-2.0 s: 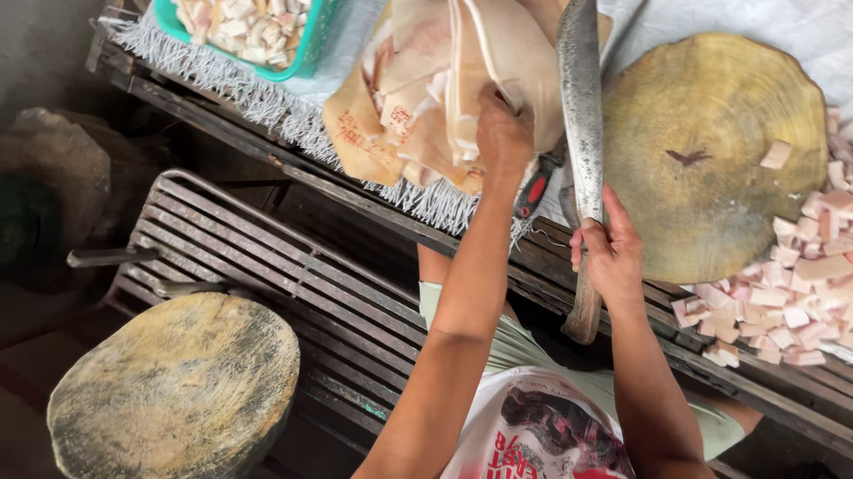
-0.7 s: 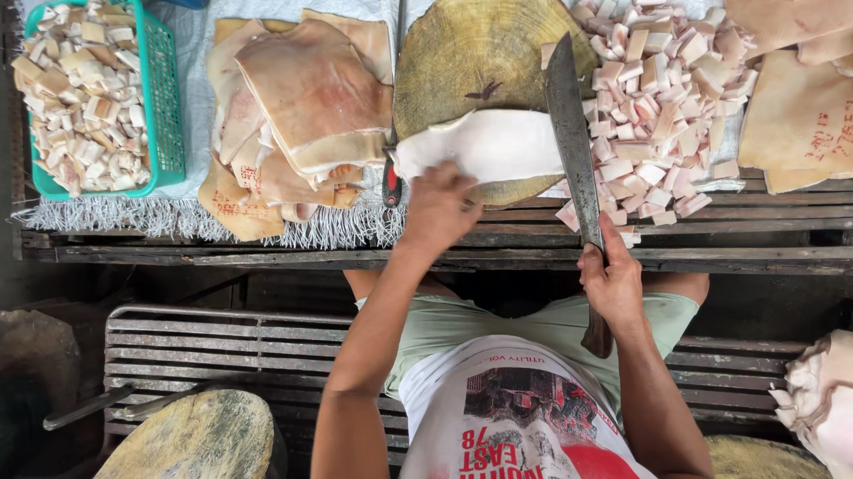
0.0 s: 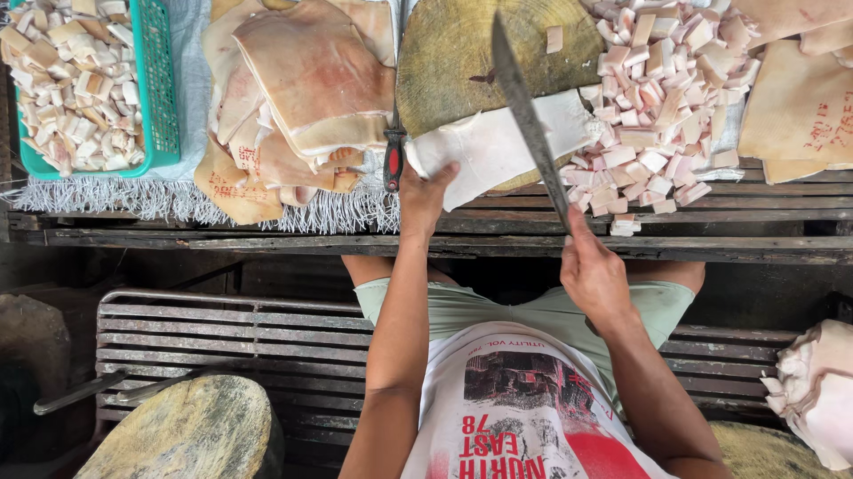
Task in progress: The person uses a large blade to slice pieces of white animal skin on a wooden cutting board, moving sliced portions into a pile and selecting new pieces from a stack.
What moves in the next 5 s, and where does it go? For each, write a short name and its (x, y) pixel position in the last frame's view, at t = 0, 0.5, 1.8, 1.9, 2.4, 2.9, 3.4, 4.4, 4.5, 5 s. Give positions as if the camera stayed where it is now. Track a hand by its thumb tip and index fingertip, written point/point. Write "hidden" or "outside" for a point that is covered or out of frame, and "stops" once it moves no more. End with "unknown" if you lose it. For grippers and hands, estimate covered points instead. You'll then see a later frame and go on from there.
large machete: (544, 160) (660, 125) (627, 166) (618, 167) (543, 167) (557, 166) (552, 164) (571, 138) (573, 134) (556, 160)
large white skin slab: (500, 144) (490, 142) (423, 82) stops
small white skin slab: hidden hidden (563, 131) (558, 136) (521, 154) (496, 138) (513, 141) (510, 139) (509, 139) (501, 142)
left hand: (454, 166)/(431, 144) (456, 177)/(428, 152) (545, 136)/(522, 114) (538, 137)/(517, 129) (515, 171)/(499, 173) (478, 132)/(487, 110) (493, 130)/(481, 110) (486, 128)/(474, 109) stops
right hand: (570, 246)/(575, 206) (641, 241)/(678, 205) (621, 248)/(643, 211) (617, 247)/(638, 209) (571, 246)/(575, 205) (585, 250)/(589, 210) (577, 245)/(583, 204) (593, 234)/(607, 194) (597, 236)/(617, 199) (585, 248)/(587, 201)

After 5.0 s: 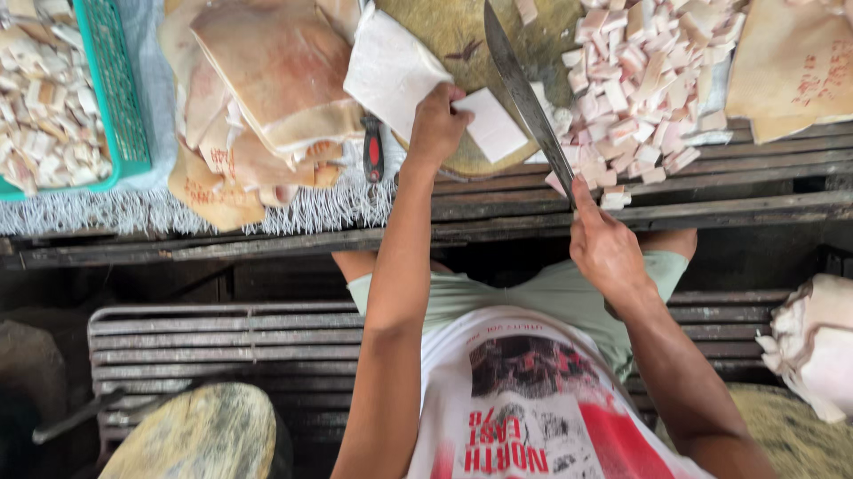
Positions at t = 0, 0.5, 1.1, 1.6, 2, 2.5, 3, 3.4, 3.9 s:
large machete: (546, 140) (512, 142) (640, 132) (632, 115) (588, 112) (546, 126) (579, 116) (552, 138) (628, 121)
large white skin slab: (391, 71) (391, 71) (391, 71) (391, 71) (391, 71) (414, 58) (485, 70) (501, 136) (513, 133)
bunch of white skin strips: hidden (530, 112) (537, 134) (543, 116) outside (451, 27) stops
left hand: (468, 113)/(459, 96) (454, 125)/(450, 102) (494, 120)/(560, 99) (508, 121)/(525, 107) (455, 48)/(437, 2) (403, 53)/(384, 48) (461, 89)/(446, 69) (476, 138)/(444, 121) (480, 142)/(460, 133)
right hand: (580, 227)/(580, 179) (558, 236)/(554, 194) (629, 214)/(658, 169) (619, 205)/(648, 161) (589, 194)/(607, 149) (559, 196)/(570, 152) (582, 207)/(600, 162) (582, 226)/(588, 184) (642, 234)/(668, 191)

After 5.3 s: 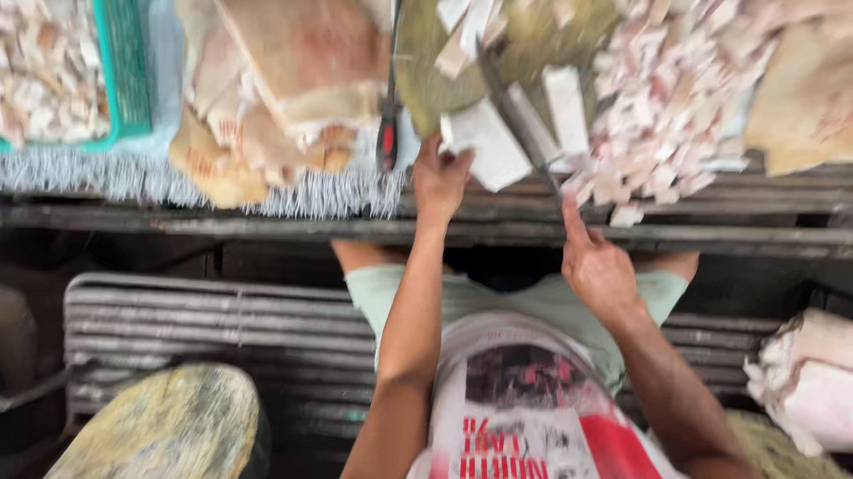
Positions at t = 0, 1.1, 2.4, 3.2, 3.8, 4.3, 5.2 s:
large machete: (528, 140) (575, 143) (659, 121) (603, 124) (627, 124) (680, 104) (561, 136)
bunch of wide skin strips: (553, 113) (553, 113) (575, 90) outside outside stops
white skin strip: hidden hidden hidden hidden (536, 121) (541, 132) (522, 153)
tan-backed skin strip: hidden hidden hidden (479, 23) (431, 20) stops
left hand: (474, 142)/(457, 126) (482, 141)/(458, 132) (529, 121)/(557, 75) (465, 54)/(456, 9) (534, 136)/(522, 109) (530, 155)/(522, 127) (475, 179)/(496, 155)
right hand: (572, 239)/(572, 195) (579, 228)/(582, 188) (637, 210)/(671, 170) (596, 199)/(620, 159) (612, 217)/(644, 174) (643, 218)/(680, 184) (590, 231)/(596, 185)

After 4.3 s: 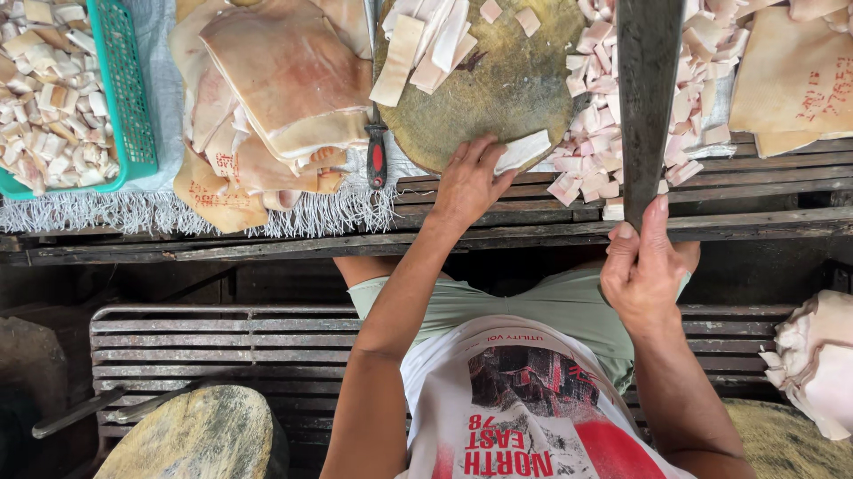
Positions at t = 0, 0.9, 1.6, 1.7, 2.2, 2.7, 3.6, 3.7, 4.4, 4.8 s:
large machete: (645, 120) (538, 154) (599, 132) (653, 123) (630, 123) (605, 131) (556, 140) (598, 105) (599, 144) (595, 133)
white skin strip: (520, 152) (504, 173) (513, 163) (516, 155) (517, 154) (513, 155) hidden hidden hidden hidden
tan-backed skin strip: (397, 61) (397, 61) (397, 61) (397, 61) (397, 61) (397, 61) (402, 52) (403, 50) (495, 124) (514, 157)
left hand: (511, 174)/(501, 148) (460, 201)/(478, 176) (482, 186)/(496, 166) (484, 185)/(498, 164) (488, 181)/(501, 162) (493, 177)/(501, 166) (405, 95)/(385, 70) (407, 90)/(381, 62) (473, 145)/(485, 120) (495, 188)/(498, 157)
right hand: (623, 229)/(652, 196) (576, 243)/(576, 200) (617, 243)/(633, 201) (623, 242)/(651, 206) (623, 242)/(647, 206) (611, 250)/(634, 213) (594, 226)/(596, 186) (618, 203)/(627, 160) (601, 229)/(622, 185) (613, 242)/(632, 200)

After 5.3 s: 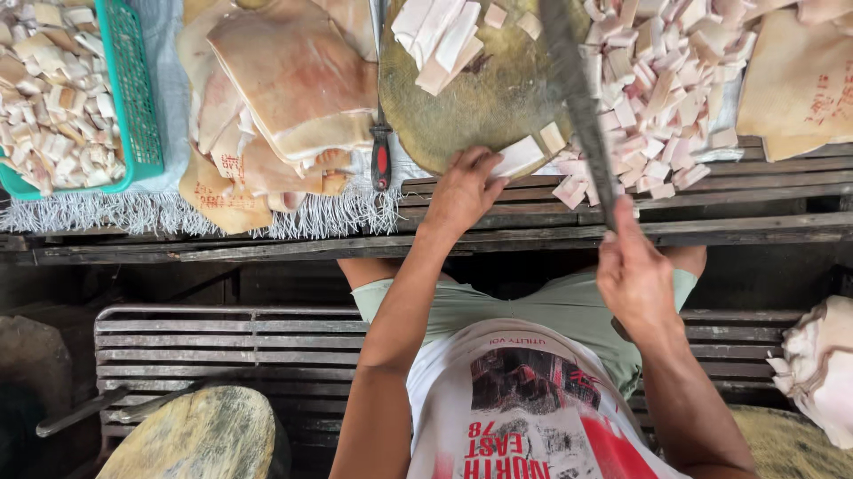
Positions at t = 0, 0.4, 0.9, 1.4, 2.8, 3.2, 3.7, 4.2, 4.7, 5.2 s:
large machete: (586, 133) (548, 148) (535, 151) (528, 161) (624, 119) (633, 129) (625, 121) (593, 118) (580, 127) (575, 128)
white skin strip: hidden hidden hidden hidden (456, 34) (440, 63) (517, 159) stops
left hand: (503, 183)/(500, 157) (486, 193)/(491, 172) (487, 184)/(493, 164) (484, 183)/(495, 163) (443, 77)/(429, 63) (433, 90)/(425, 78) (481, 172)/(497, 165) (478, 184)/(492, 169) (481, 177)/(499, 165) (481, 173)/(498, 163)
right hand: (613, 239)/(625, 195) (588, 248)/(588, 202) (583, 249)/(583, 202) (574, 252)/(572, 206) (637, 199)/(651, 154) (636, 220)/(655, 175) (629, 234)/(654, 196) (623, 240)/(632, 196) (612, 247)/(626, 203) (612, 248)/(623, 206)

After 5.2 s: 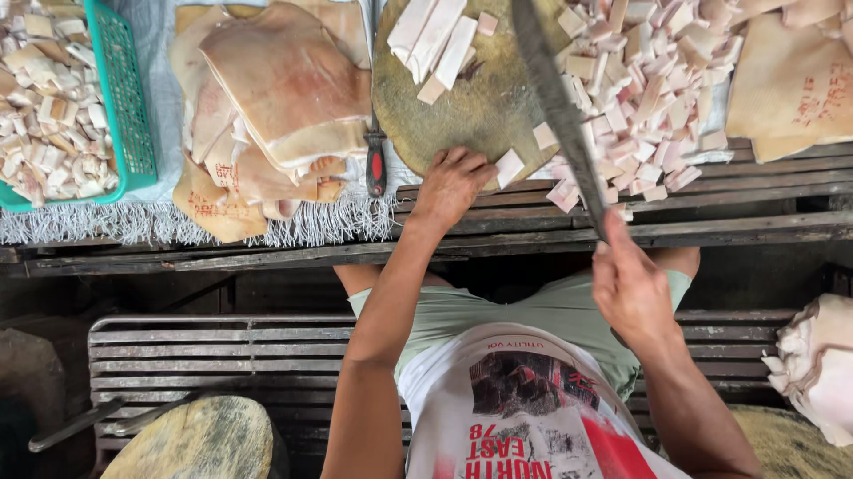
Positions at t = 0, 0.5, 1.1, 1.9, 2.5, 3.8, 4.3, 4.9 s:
large machete: (568, 133) (553, 156) (581, 132) (688, 116) (570, 121) (569, 125) (596, 119) (547, 160)
bunch of wide skin strips: (425, 32) (425, 32) (425, 32) (425, 32) (425, 32) (425, 32) (432, 6) hidden
white skin strip: (456, 52) (456, 52) (463, 40) (511, 154) (508, 157) hidden hidden hidden
white skin strip: hidden hidden hidden hidden hidden (444, 20) (456, 22) (454, 173)
left hand: (477, 178)/(493, 167) (474, 160)/(482, 149) (463, 75)/(444, 40) (495, 182)/(497, 162) (498, 176)/(491, 159) (430, 59)/(417, 32) (446, 59)/(440, 38) (445, 185)/(444, 171)
right hand: (606, 250)/(616, 209) (586, 252)/(594, 209) (609, 222)/(618, 183) (644, 234)/(684, 205) (585, 247)/(603, 205) (602, 217)/(605, 176) (610, 202)/(624, 162) (580, 237)/(585, 197)

